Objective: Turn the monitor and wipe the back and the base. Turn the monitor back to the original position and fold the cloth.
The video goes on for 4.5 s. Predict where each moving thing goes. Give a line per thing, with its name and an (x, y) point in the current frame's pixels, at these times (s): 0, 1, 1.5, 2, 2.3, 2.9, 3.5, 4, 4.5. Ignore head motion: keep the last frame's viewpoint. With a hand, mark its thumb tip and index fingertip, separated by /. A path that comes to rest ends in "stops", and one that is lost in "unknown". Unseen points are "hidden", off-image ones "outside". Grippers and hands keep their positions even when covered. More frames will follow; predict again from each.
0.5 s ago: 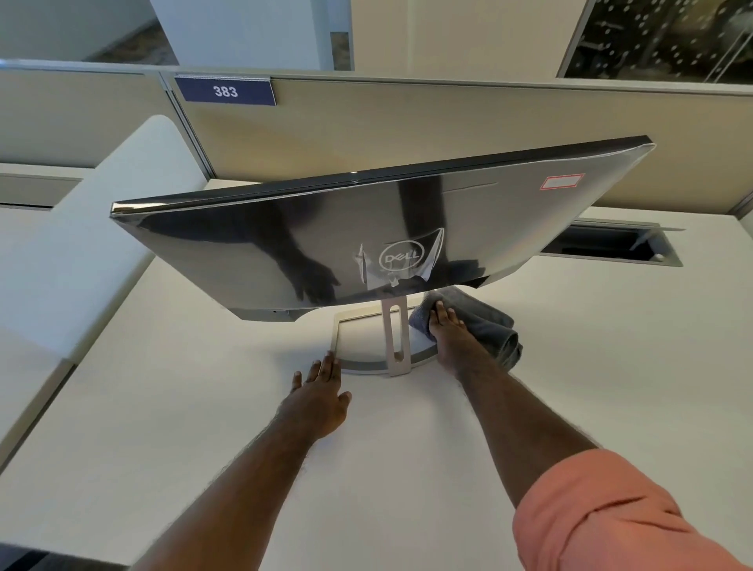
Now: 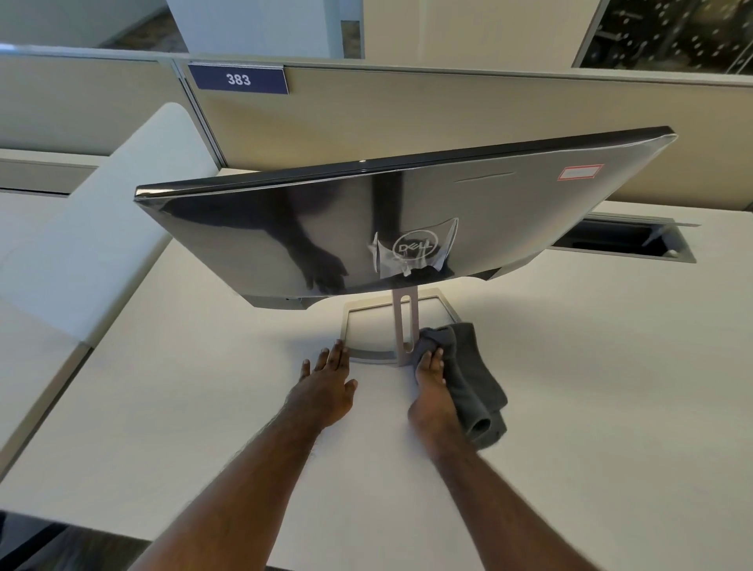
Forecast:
black Dell monitor: (397, 228) (397, 228) (397, 228) (397, 228) (397, 228) (399, 232) (444, 235) (482, 218) (472, 295)
dark grey cloth: (467, 383) (427, 384) (520, 411) (581, 455) stops
left hand: (353, 380)/(345, 345) (334, 372)/(332, 340) (356, 373)/(345, 342) (377, 347)/(376, 318) (251, 220)/(243, 148) (205, 210)/(199, 181) (371, 309)/(363, 263) (624, 346)/(574, 291) (428, 98)/(452, 52)
right hand: (424, 389)/(420, 343) (379, 414)/(380, 366) (451, 416)/(479, 375) (547, 337)/(588, 308) (605, 151)/(638, 87) (556, 117)/(579, 108) (547, 41)/(553, 59) (492, 60)/(489, 45) (571, 207)/(548, 123)

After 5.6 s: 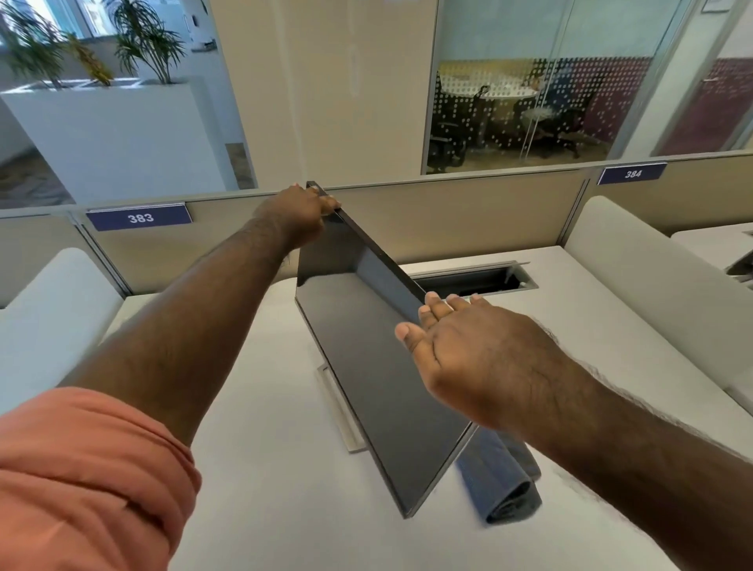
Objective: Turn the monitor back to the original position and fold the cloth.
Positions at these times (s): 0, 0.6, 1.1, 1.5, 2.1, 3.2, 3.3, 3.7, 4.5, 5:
black Dell monitor: (374, 341) (379, 315) (376, 298) (376, 297) (367, 294) stops
dark grey cloth: (499, 471) (499, 471) (499, 471) (499, 471) (499, 471) (512, 438) (522, 444) (519, 452) (547, 421) (582, 367)
left hand: (304, 217)/(335, 200) (286, 231)/(288, 225) (295, 249)/(285, 250) (299, 253)/(287, 245) (375, 325)/(372, 284) (481, 428)/(451, 411) (491, 436)/(459, 416) (510, 456)/(482, 445) (530, 429)/(515, 409) (551, 369)/(528, 338)
right hand: (401, 323)/(418, 299) (436, 251)/(456, 252) (455, 222)/(456, 212) (450, 216)/(452, 203) (507, 306)/(490, 290) (526, 439)/(524, 421) (537, 448)/(535, 424) (531, 467)/(526, 439) (552, 440)/(541, 433) (587, 381)/(584, 370)

